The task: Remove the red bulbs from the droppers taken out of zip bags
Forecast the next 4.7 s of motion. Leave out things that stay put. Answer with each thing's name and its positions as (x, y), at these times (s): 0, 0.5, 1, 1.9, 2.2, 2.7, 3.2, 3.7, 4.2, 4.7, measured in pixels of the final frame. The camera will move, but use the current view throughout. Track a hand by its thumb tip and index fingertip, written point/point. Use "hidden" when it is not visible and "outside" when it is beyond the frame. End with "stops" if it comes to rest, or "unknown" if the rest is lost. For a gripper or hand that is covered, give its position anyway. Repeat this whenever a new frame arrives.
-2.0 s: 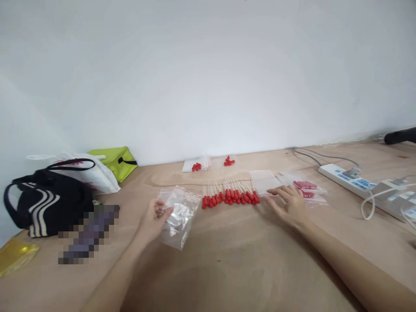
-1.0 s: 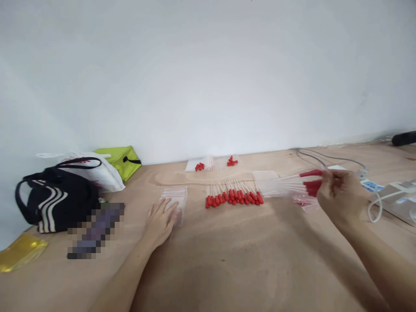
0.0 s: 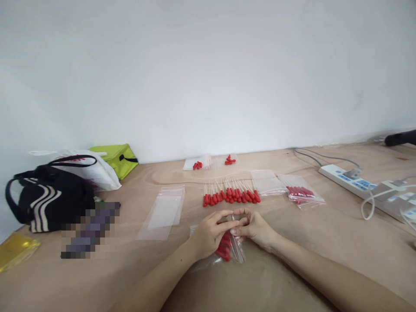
clear zip bag with red seal: (218, 245) (214, 243) (212, 243) (214, 241) (215, 238) (217, 233) stops
bunch of red-bulb droppers: (224, 240) (221, 238) (219, 236) (221, 231) (220, 232) (222, 228) (225, 228) (234, 223) (237, 218) (243, 220)
pair of red-bulb droppers: (222, 254) (219, 252) (217, 250) (218, 248) (217, 246) (224, 241) stops
left hand: (227, 228)/(240, 224) (226, 226)/(229, 229) (222, 223)/(227, 226) (215, 231)/(223, 222) (211, 252)/(216, 226) (217, 241)/(219, 220) (216, 241)/(219, 222) stops
right hand: (231, 233)/(233, 216) (233, 230)/(235, 217) (233, 236)/(229, 238) (240, 239)/(236, 242) (232, 232)/(224, 227) (230, 240)/(230, 227) (230, 240)/(224, 227) (240, 236)/(233, 222) (238, 226)/(237, 217) (243, 220)/(244, 214)

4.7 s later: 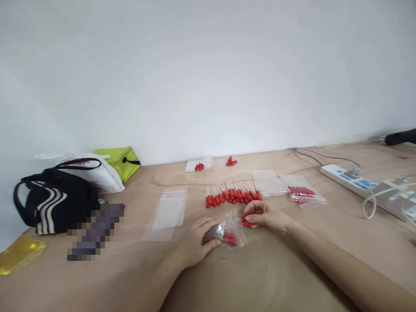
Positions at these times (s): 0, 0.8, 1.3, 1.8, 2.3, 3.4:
bunch of red-bulb droppers: (246, 220) (231, 187) (229, 191) stops
pair of red-bulb droppers: (228, 238) (227, 238) (227, 238) (228, 238) (229, 230) (256, 201)
left hand: (220, 243)/(222, 225) (220, 242)/(222, 225) (219, 242)/(221, 226) (219, 241)/(221, 224) (217, 237)/(221, 220) (208, 231)/(211, 224)
right hand: (246, 220)/(247, 214) (223, 186)/(225, 187) (226, 192)/(221, 188) (242, 227)/(241, 225) (235, 237)/(234, 233) (264, 200)/(260, 196)

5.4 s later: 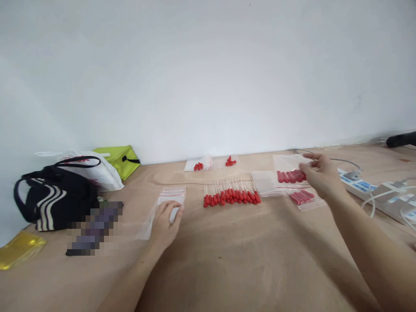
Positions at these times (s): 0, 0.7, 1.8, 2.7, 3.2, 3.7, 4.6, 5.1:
clear zip bag with red seal: (291, 172) (232, 266) (234, 233) (236, 242) (236, 241) (237, 241) (234, 237) (234, 231)
bunch of red-bulb droppers: (292, 176) (228, 269) (227, 233) (232, 241) (230, 240) (231, 239) (230, 237) (230, 232)
left hand: (184, 210)/(184, 210) (233, 246)/(239, 238) (219, 228)/(214, 214) (224, 235)/(224, 232) (222, 227)/(217, 240) (218, 227)/(220, 237) (220, 242)/(225, 228) (224, 237)/(228, 228)
right hand: (296, 166)/(299, 159) (244, 231)/(244, 227) (231, 247)/(227, 226) (222, 232)/(220, 232) (222, 227)/(221, 229) (224, 228)/(220, 230) (243, 243)/(233, 223) (243, 233)/(238, 224)

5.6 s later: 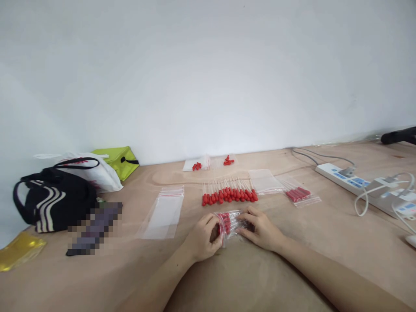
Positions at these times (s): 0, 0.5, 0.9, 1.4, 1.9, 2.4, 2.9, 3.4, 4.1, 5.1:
bunch of red-bulb droppers: (225, 226) (223, 227) (220, 229) (212, 226) (209, 225) (211, 230) (208, 238) (196, 237) (186, 204) (196, 206)
left hand: (220, 236)/(224, 230) (220, 237)/(222, 232) (222, 234)/(224, 230) (214, 231)/(218, 224) (206, 221)/(210, 221) (214, 231)/(217, 222) (213, 240)/(216, 225) (190, 248)/(190, 246) (198, 201)/(190, 202) (201, 196)/(193, 195)

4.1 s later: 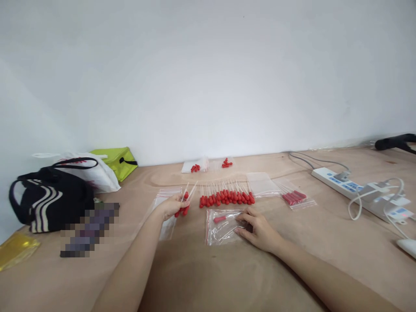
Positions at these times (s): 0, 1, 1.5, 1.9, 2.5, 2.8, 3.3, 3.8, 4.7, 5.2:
clear zip bag with red seal: (228, 227) (228, 227) (228, 227) (228, 227) (228, 229) (227, 229) (226, 229) (225, 231) (163, 203) (165, 207)
zip bag of red-bulb droppers: (294, 196) (294, 196) (294, 196) (294, 196) (294, 196) (294, 196) (294, 196) (294, 196) (291, 197) (288, 189)
bunch of red-bulb droppers: (184, 205) (193, 208) (193, 206) (193, 202) stops
single red-bulb dropper: (220, 219) (220, 219) (220, 219) (220, 219) (217, 223) (206, 222) (184, 196) (191, 202) stops
left hand: (196, 203)/(188, 204) (199, 198)/(191, 197) (197, 219)/(196, 192) (198, 212)/(198, 192) (218, 229)/(220, 223) (206, 224)/(206, 225) (188, 197)/(186, 196) (204, 215)/(204, 209) (155, 208)/(154, 204) (170, 216)/(170, 205)
right hand: (238, 230)/(236, 224) (238, 231)/(236, 224) (238, 231)/(236, 224) (238, 231)/(235, 224) (237, 235)/(234, 224) (237, 236)/(233, 224) (237, 235)/(234, 226) (237, 237)/(232, 228) (295, 190)/(302, 189) unknown

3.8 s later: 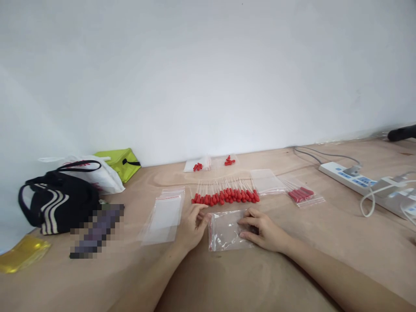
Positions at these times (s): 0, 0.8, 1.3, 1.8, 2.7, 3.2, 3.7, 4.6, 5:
clear zip bag with red seal: (230, 231) (166, 203) (168, 207) stops
zip bag of red-bulb droppers: (302, 194) (298, 193) (294, 186) (289, 176) (224, 234) (223, 244) (219, 249) (218, 251) (217, 254)
left hand: (208, 214)/(208, 208) (159, 208)/(157, 204) (174, 216)/(173, 204) (178, 214)/(179, 203) (218, 248)/(218, 224) (227, 228)/(238, 219) (229, 231)/(233, 233) (228, 229)/(233, 231) (228, 230)/(230, 236)
right hand: (242, 236)/(237, 226) (301, 186)/(309, 185) unknown

